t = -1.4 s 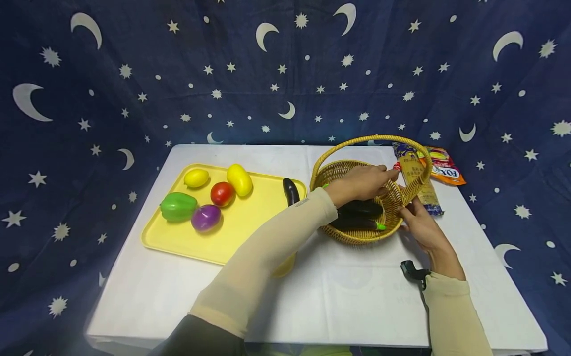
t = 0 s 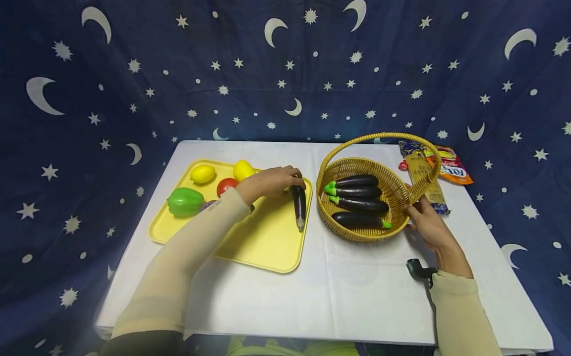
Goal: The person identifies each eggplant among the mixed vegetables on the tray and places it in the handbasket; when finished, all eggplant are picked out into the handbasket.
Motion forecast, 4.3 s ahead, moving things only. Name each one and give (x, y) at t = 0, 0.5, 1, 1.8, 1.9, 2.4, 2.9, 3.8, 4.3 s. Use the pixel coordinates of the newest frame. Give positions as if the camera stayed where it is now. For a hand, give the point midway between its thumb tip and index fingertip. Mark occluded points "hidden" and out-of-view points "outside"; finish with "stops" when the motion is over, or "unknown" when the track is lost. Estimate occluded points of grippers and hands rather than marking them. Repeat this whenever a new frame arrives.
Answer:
long purple eggplant with pale stem: (299, 205) (295, 206) (286, 204) (356, 238) (375, 233) (403, 195) (390, 190) (386, 181) (385, 175)
left hand: (297, 191) (296, 193) (285, 192) (350, 211) (361, 206) (363, 172) (370, 168) (360, 170) (361, 168)

